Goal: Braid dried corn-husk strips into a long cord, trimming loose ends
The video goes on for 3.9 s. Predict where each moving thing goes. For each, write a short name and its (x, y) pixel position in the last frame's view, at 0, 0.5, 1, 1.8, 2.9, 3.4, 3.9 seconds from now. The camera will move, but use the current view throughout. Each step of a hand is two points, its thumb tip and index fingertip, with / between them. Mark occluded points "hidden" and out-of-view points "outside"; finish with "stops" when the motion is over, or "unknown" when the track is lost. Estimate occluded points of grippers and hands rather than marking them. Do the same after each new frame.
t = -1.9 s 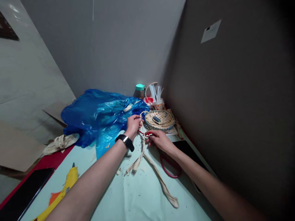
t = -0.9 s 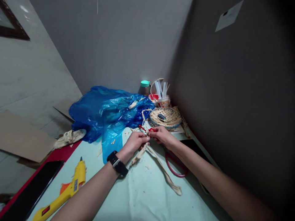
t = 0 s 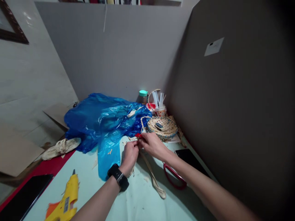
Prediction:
braided corn-husk cord: (142, 129) (142, 132) (140, 133) (139, 133) (140, 134) (140, 125) (140, 123)
red twist tie: (138, 136) (137, 135) (137, 135) (138, 136) (139, 138) (132, 141) (135, 137)
left hand: (141, 146)/(143, 147) (141, 142)/(142, 143) (141, 142)/(143, 142) (141, 144)/(141, 143) (140, 144)/(142, 144) (137, 143)/(137, 144) unknown
right hand: (142, 140)/(141, 144) (145, 131)/(144, 128) (145, 139)/(141, 139) (142, 149)/(142, 149) (144, 149)/(142, 149) (135, 138)/(134, 140) (140, 134)/(137, 133)

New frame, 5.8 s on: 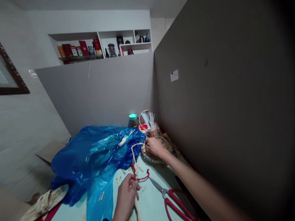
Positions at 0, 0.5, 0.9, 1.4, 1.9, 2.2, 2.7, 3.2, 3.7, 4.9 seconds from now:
braided corn-husk cord: (134, 157) (145, 147) (142, 137) (141, 138) (138, 153) (140, 154) (139, 152) (135, 156) stops
left hand: (138, 179)/(138, 182) (137, 180)/(136, 182) (136, 181)/(137, 183) (136, 182)/(139, 181) (144, 199)/(142, 178) (120, 155)/(126, 153) (125, 142)/(125, 140) (123, 143)/(124, 143) (121, 138)/(121, 139) (109, 123)/(112, 124)
right hand: (145, 146)/(147, 144) (154, 122)/(152, 122) (154, 99)/(154, 92) (159, 103)/(156, 96) (165, 127)/(161, 124) (156, 123)/(152, 118) (172, 134)/(171, 139) (177, 157)/(179, 157) (180, 158)/(179, 158) (169, 152)/(166, 151)

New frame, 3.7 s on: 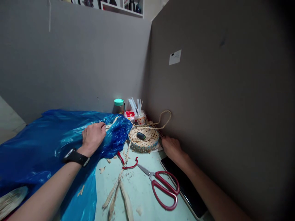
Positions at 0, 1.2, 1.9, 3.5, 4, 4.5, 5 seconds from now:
blue plastic bag: (65, 141) (65, 141) (65, 141) (64, 147) (62, 147) (60, 153) (62, 152)
thin twisted corn-husk scrap: hidden (101, 106) (100, 111) (97, 123) (92, 117) (105, 121) (98, 125)
left hand: (105, 126)/(105, 126) (89, 106)/(94, 108) (95, 112)/(96, 117) (102, 135)/(103, 135) (94, 130)/(98, 128) (107, 132)/(111, 132) (105, 138)/(106, 133)
right hand: (165, 143)/(164, 143) (159, 139)/(155, 138) (116, 122)/(111, 122) (115, 132)/(116, 131) (109, 136)/(110, 133) (112, 133)/(114, 130) (110, 128)/(109, 128)

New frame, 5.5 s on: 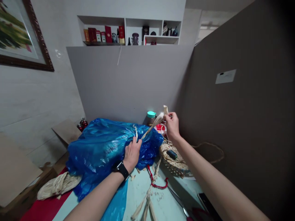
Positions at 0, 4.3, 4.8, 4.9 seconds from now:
blue plastic bag: (108, 149) (112, 154) stops
thin twisted corn-husk scrap: (136, 133) (145, 136) stops
wide corn-husk piece: (156, 122) (178, 167) (182, 176) (182, 176)
left hand: (135, 147)/(140, 144) (182, 175)/(179, 178) (179, 173)/(176, 174) (180, 174)/(177, 174)
right hand: (166, 116)/(167, 116) (184, 168)/(179, 157) (183, 175)/(179, 172) (182, 175)/(178, 173)

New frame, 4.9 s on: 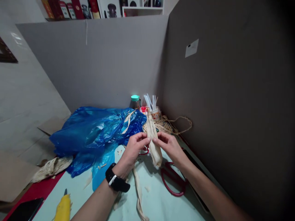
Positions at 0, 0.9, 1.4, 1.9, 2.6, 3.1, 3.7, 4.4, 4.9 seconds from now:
wide corn-husk piece: (153, 140) (151, 142) (152, 146) (173, 124) (150, 143) (151, 143) (151, 146) (151, 146) (170, 134)
narrow corn-husk strip: hidden hidden hidden (117, 129) (139, 128) (137, 131) (142, 130) (144, 129) (137, 128)
left hand: (151, 139)/(150, 139) (153, 142)/(152, 143) (153, 144)/(150, 145) (125, 132)/(123, 132) (150, 139)/(147, 138) (151, 140)/(147, 141) (153, 144)/(151, 146) (150, 143)/(148, 146) (146, 141)/(143, 141)
right hand: (152, 139)/(151, 139) (152, 141)/(150, 143) (150, 143)/(149, 145) (173, 127)/(173, 129) (149, 144)/(147, 142) (152, 141)/(154, 142) (151, 144)/(153, 146) (150, 145)/(153, 146) (177, 136)/(176, 140)

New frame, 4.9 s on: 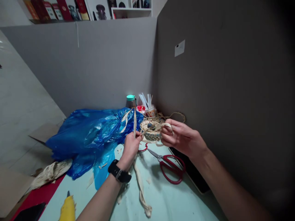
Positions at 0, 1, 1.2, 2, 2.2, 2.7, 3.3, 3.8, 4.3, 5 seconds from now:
braided corn-husk cord: (136, 165) (136, 165) (136, 165) (136, 165) (137, 141) (135, 139) (137, 137) (138, 136) stops
red twist tie: (142, 150) (142, 150) (142, 150) (142, 150) (142, 150) (142, 150) (142, 150) (142, 150) (137, 148) (137, 146)
wide corn-husk piece: (166, 126) (171, 124) (169, 131) (191, 132) (174, 128) (167, 132) (165, 135) (162, 144) (155, 152) (167, 154)
narrow corn-husk strip: (135, 126) (142, 132) (144, 137) (167, 149) stops
left hand: (144, 137)/(142, 138) (152, 133)/(155, 138) (151, 136)/(154, 141) (143, 174)/(144, 181) (127, 164)/(129, 168) (114, 153)/(116, 155) (130, 162)/(130, 162) (132, 162)/(130, 165) (138, 159)/(135, 160) (135, 151)/(133, 160)
right hand: (172, 127)/(171, 132) (178, 132)/(177, 135) (173, 132)/(171, 132) (179, 121)/(177, 126) (180, 132)/(181, 135) (176, 138)/(173, 140) (167, 152)/(163, 154) (166, 147)/(166, 151) (145, 145)/(147, 151) (143, 161)/(143, 164)

